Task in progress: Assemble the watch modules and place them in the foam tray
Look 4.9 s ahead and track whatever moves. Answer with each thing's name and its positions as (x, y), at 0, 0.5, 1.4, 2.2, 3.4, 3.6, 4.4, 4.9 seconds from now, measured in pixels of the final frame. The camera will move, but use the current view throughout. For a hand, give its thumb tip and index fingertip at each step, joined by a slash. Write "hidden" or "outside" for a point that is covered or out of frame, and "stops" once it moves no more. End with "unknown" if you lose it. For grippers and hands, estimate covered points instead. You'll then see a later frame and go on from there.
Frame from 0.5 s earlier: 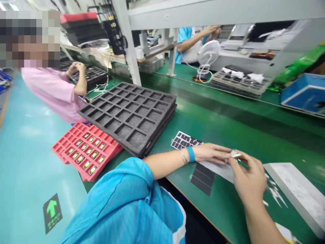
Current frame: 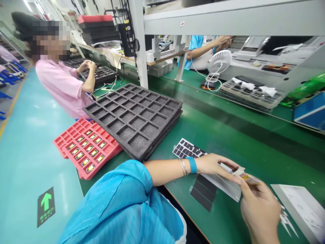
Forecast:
watch module with yellow battery: (243, 175) (241, 168) (243, 173) (239, 164) (209, 152) (209, 155) (217, 168) (219, 168)
left hand: (244, 185)/(242, 170) (246, 182)/(248, 164) (247, 190)/(244, 167) (244, 170)/(239, 156) (212, 152)/(212, 151) (214, 155)/(212, 153) (225, 168)/(223, 165) (225, 169)/(224, 165)
right hand: (236, 175)/(240, 176) (253, 180)/(250, 179) (246, 179)/(240, 180) (247, 183)/(242, 174) (207, 169)/(205, 168) (206, 169)/(205, 169) (225, 170)/(230, 174) (222, 169)/(227, 172)

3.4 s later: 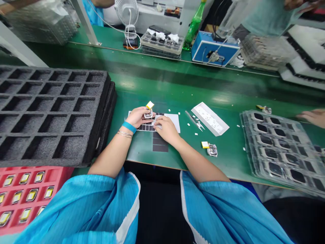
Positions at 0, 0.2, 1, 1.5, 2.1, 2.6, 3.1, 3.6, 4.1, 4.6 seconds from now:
watch module with yellow battery: (149, 113) (150, 115) (157, 122) (158, 121) (159, 121) (159, 121) (161, 115) stops
left hand: (151, 112)/(150, 111) (153, 113)/(151, 112) (162, 119)/(160, 117) (162, 119)/(161, 117) (162, 119)/(162, 117) (161, 119)/(162, 115) (164, 115)/(164, 109) (163, 114)/(161, 110) (163, 115)/(161, 111) (166, 117)/(162, 109)
right hand: (154, 127)/(153, 127) (154, 127)/(153, 128) (161, 120)/(165, 121) (160, 120)/(164, 120) (164, 115)/(164, 116) (162, 118)/(160, 119) (162, 119)/(161, 109) (163, 119)/(161, 110) (161, 118)/(161, 112) (162, 116)/(161, 108)

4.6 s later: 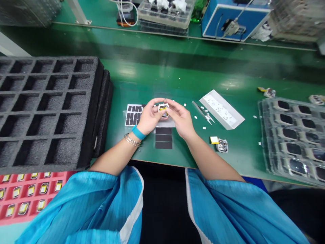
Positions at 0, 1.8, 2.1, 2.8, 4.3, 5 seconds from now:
watch module with yellow battery: (163, 110) hidden hidden (170, 106) (172, 106) (183, 109)
metal tweezers: (202, 113) (202, 113) (202, 113) (195, 106) (211, 108) (202, 113)
right hand: (166, 110)/(164, 100) (179, 104)/(172, 101) (215, 93)/(207, 90) (203, 110)/(199, 108) (205, 107)/(205, 105) (206, 110)/(201, 110)

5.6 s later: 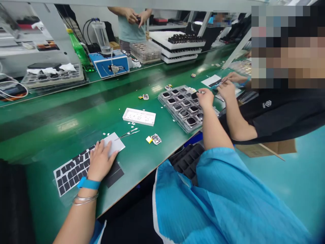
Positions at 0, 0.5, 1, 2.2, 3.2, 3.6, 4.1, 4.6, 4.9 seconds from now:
watch module with yellow battery: (145, 97) (145, 97) (121, 103) (46, 162) (58, 158) (50, 162) (60, 159) (76, 163) (80, 161)
left hand: (116, 150)/(111, 141) (116, 151)/(111, 142) (99, 144)/(99, 139) (89, 157)/(79, 142) (92, 155)/(85, 141) (84, 157)/(85, 141) (86, 153)/(86, 141) (96, 158)/(103, 145) (101, 156)/(105, 145)

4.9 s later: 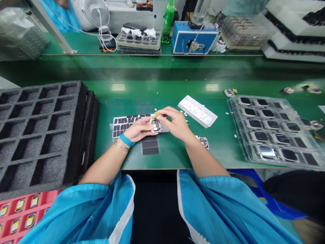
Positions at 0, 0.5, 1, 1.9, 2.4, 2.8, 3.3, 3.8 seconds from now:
watch module with yellow battery: (156, 125) (131, 112) (131, 114) (145, 122) (145, 123) (145, 122) (149, 121) (148, 122)
left hand: (156, 127)/(159, 120) (134, 110)/(136, 107) (132, 111)/(132, 109) (148, 118)/(151, 115) (149, 119)/(152, 116) (148, 119)/(151, 115) (151, 124)/(154, 116) (153, 122)/(154, 118)
right hand: (157, 117)/(154, 116) (150, 107)/(148, 107) (143, 119)/(141, 120) (148, 121)/(153, 119) (148, 122)/(151, 120) (148, 122)/(149, 122) (151, 114)/(152, 114) (150, 116)/(149, 116)

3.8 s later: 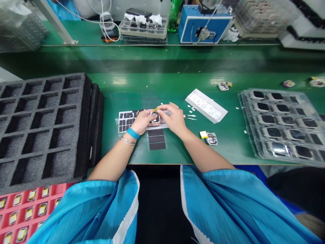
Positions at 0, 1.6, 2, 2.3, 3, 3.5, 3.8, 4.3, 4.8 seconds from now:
watch module with yellow battery: (155, 117) (68, 150) (60, 144) (62, 142) (65, 140) (67, 138) stops
watch module with yellow battery: (212, 138) (212, 138) (212, 138) (212, 136) (162, 114) (155, 111) (152, 113) (157, 115) (155, 115)
left hand: (160, 116)/(161, 112) (84, 155)/(72, 131) (72, 140)/(70, 139) (110, 149)/(113, 135) unknown
right hand: (157, 111)/(156, 110) (152, 115)/(152, 109) (209, 99)/(205, 86) (208, 139)/(204, 126) (155, 115)/(152, 113) (158, 115)/(156, 114) (160, 118)/(159, 120) (160, 116)/(160, 116) (159, 119)/(156, 119)

